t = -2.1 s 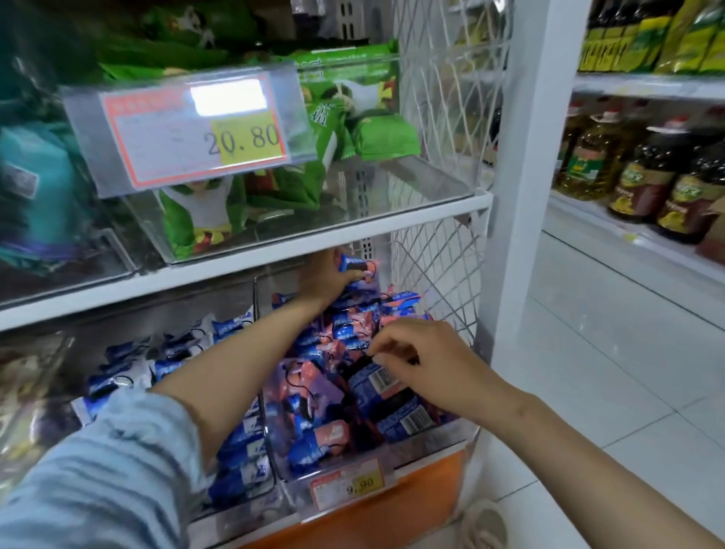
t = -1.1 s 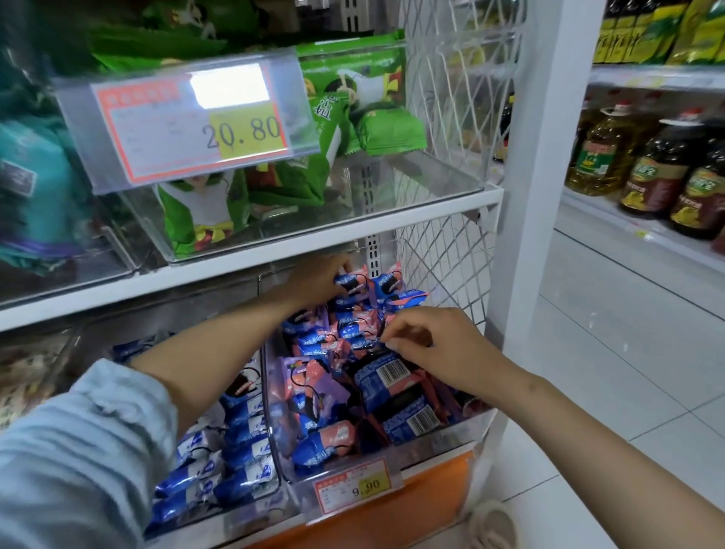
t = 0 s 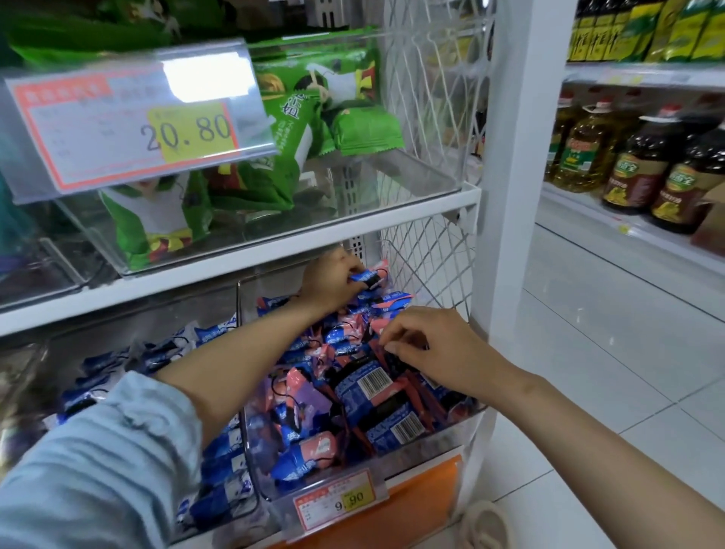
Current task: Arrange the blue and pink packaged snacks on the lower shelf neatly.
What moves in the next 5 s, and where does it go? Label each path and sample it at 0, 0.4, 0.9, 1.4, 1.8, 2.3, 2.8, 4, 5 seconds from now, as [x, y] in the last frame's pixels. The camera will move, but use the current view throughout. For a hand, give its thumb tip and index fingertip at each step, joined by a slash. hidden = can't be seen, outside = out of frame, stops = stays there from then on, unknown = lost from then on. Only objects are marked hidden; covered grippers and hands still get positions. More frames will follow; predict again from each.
left hand: [364, 278]/[362, 267] [355, 286]/[342, 265] [325, 292]/[329, 284] [373, 285]/[361, 273] [365, 281]/[357, 273] [358, 277]/[359, 276] [330, 307]/[326, 286] [309, 297]/[308, 277] [335, 288]/[334, 268]

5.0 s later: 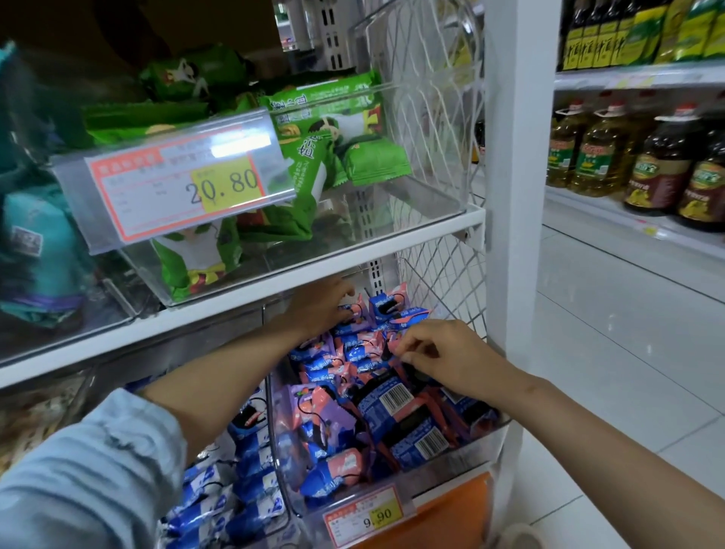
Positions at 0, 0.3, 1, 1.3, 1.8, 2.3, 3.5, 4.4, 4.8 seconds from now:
blue and pink cookie packet: [408, 318] [408, 318] [411, 315] [390, 296] [373, 320] [379, 284] hidden [380, 296] [380, 296]
blue and pink cookie packet: hidden hidden hidden hidden hidden [421, 362] [394, 313] [382, 322] [373, 296]
left hand: [354, 307]/[353, 288] [383, 308]/[396, 293] [417, 316]/[409, 304] [382, 299]/[384, 283] [367, 317]/[369, 303] [384, 295]/[375, 279] [377, 308]/[379, 300] [361, 319]/[364, 311] [304, 320]/[308, 312]
right hand: [401, 355]/[394, 355] [399, 355]/[393, 355] [400, 355]/[393, 357] [402, 349]/[395, 351] [378, 331]/[375, 291] [404, 367]/[395, 340] [398, 324]/[406, 278] [393, 324]/[399, 315] [381, 300]/[390, 284]

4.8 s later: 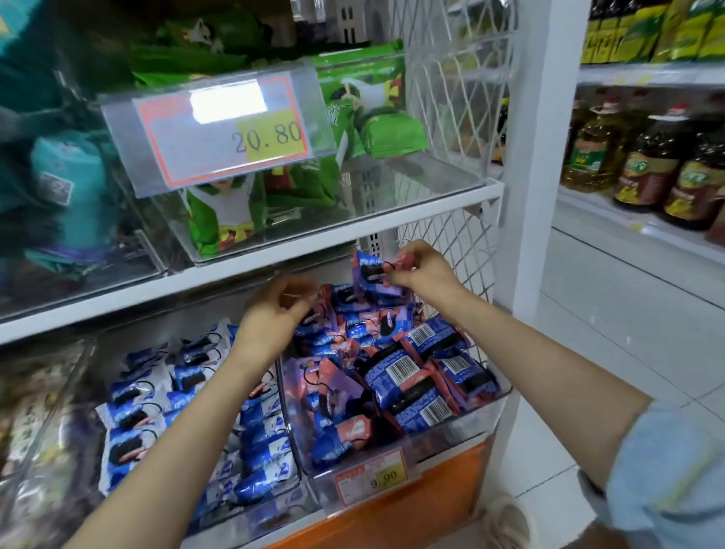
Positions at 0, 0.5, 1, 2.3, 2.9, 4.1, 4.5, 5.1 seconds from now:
blue and pink cookie packet: [379, 273] [353, 301] [352, 301] [355, 300] [345, 292] hidden hidden hidden
blue and pink cookie packet: [385, 323] [385, 323] [385, 323] [391, 311] [383, 309] [306, 333] [298, 337] [298, 337]
blue and pink cookie packet: hidden hidden hidden hidden hidden hidden [347, 332] [372, 326]
left hand: [313, 292]/[317, 285] [286, 310]/[291, 304] [295, 310]/[300, 305] [359, 309]/[356, 288] [345, 294]/[346, 277] [269, 343]/[271, 325] [311, 338]/[313, 319] [366, 349]/[361, 319]
right hand: [387, 277]/[397, 261] [366, 297]/[357, 293] [367, 292]/[361, 287] [389, 307]/[396, 280] [385, 303]/[391, 284] [324, 330]/[333, 329] [343, 329]/[337, 308] [377, 321]/[376, 319]

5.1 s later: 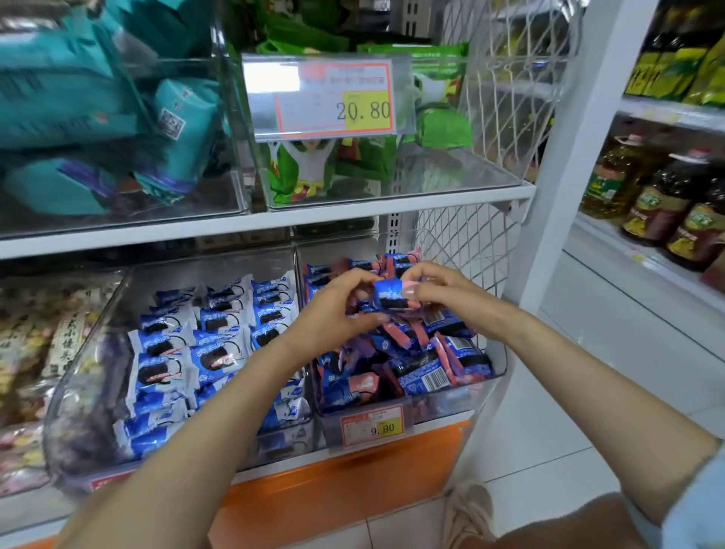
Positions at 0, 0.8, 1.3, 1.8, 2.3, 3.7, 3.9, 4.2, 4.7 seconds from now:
blue and pink cookie packet: [395, 295] [407, 282] [388, 284] [376, 292] stops
blue, pink and purple cookie packet: [344, 342] [348, 344] [342, 312] [326, 289] [334, 281] [401, 268] [424, 273] [415, 284] [414, 284]
left hand: [385, 315]/[386, 288] [355, 359]/[357, 332] [351, 316]/[347, 298] [325, 283]/[318, 265] [331, 276]/[323, 259] [395, 263]/[385, 255] [428, 273]/[417, 266] [411, 283]/[402, 269] [409, 285]/[400, 266]
right hand: [399, 293]/[397, 292] [407, 291]/[415, 272] [390, 292]/[400, 270] [376, 297]/[389, 278] [387, 276]/[390, 263] [424, 301]/[422, 283] [436, 317]/[427, 302] [432, 320]/[427, 311] [432, 316]/[426, 309]

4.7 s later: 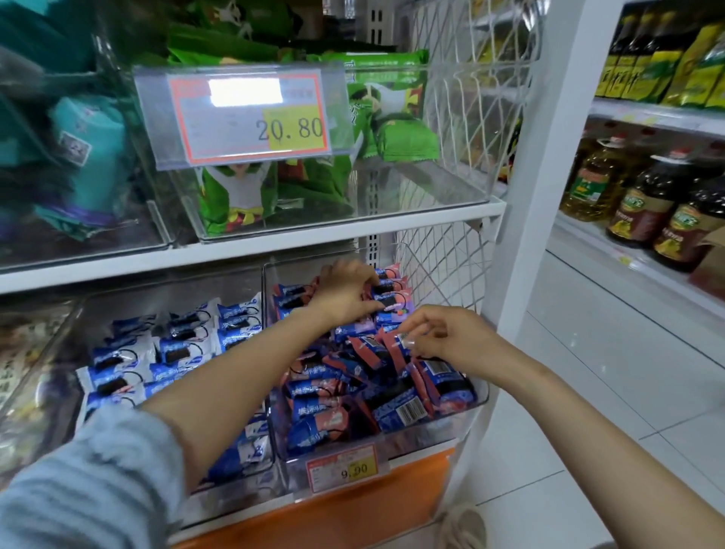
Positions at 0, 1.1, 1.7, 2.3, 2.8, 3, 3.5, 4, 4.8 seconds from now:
blue and pink cookie packet: hidden [314, 351] [321, 324] [335, 307] [290, 338] [289, 341] [284, 342] [297, 332] [297, 332]
left hand: [385, 304]/[377, 283] [314, 359]/[322, 319] [336, 311]/[318, 293] [294, 306]/[288, 307] [239, 324]/[243, 320] [235, 326]/[239, 322] [243, 326]/[252, 320] [278, 325]/[285, 323] [342, 380]/[347, 353]
right hand: [407, 341]/[399, 334] [398, 331]/[393, 327] [323, 344]/[325, 308] [361, 305]/[364, 289] [311, 332]/[313, 315] [315, 329]/[322, 302] [296, 343]/[307, 319] [348, 320]/[343, 303] [382, 371]/[359, 327]

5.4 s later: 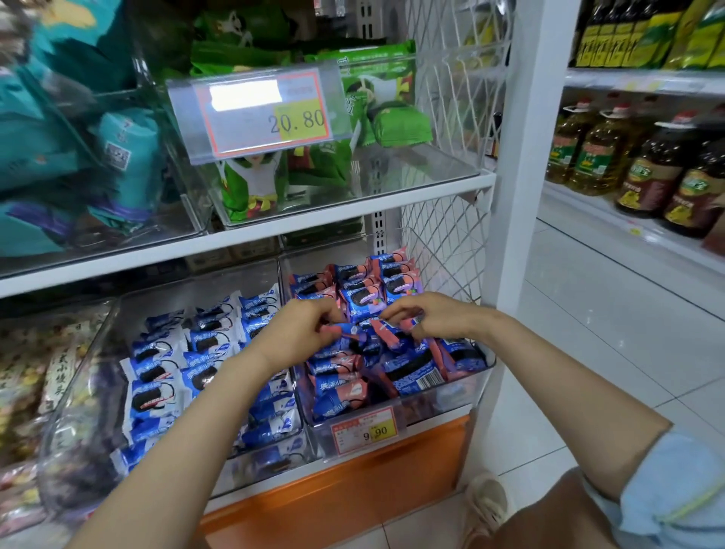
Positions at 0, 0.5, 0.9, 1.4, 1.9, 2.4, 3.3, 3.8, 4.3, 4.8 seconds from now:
blue and pink cookie packet: [343, 332] [352, 297] [365, 296] [356, 288] [359, 280] [370, 306] [362, 292] [362, 292] hidden hidden
blue, pink and purple cookie packet: hidden hidden hidden hidden [377, 332] [377, 332] [385, 335] [376, 332] [365, 310] [366, 293]
left hand: [341, 325]/[340, 321] [329, 292]/[334, 289] [344, 288]/[345, 288] [348, 301]/[343, 272] [363, 285]/[349, 263] [370, 313]/[369, 292] [380, 343]/[397, 323] [379, 348]/[389, 324] [339, 300]/[327, 300] [351, 301]/[350, 284]
right hand: [414, 332]/[381, 315] [363, 319]/[354, 295] [384, 302]/[361, 283] [369, 296]/[371, 274] [392, 275]/[393, 258] [409, 289]/[404, 281] [412, 296]/[405, 289] [408, 309]/[402, 305] [396, 318]/[390, 298] [372, 303]/[370, 276]

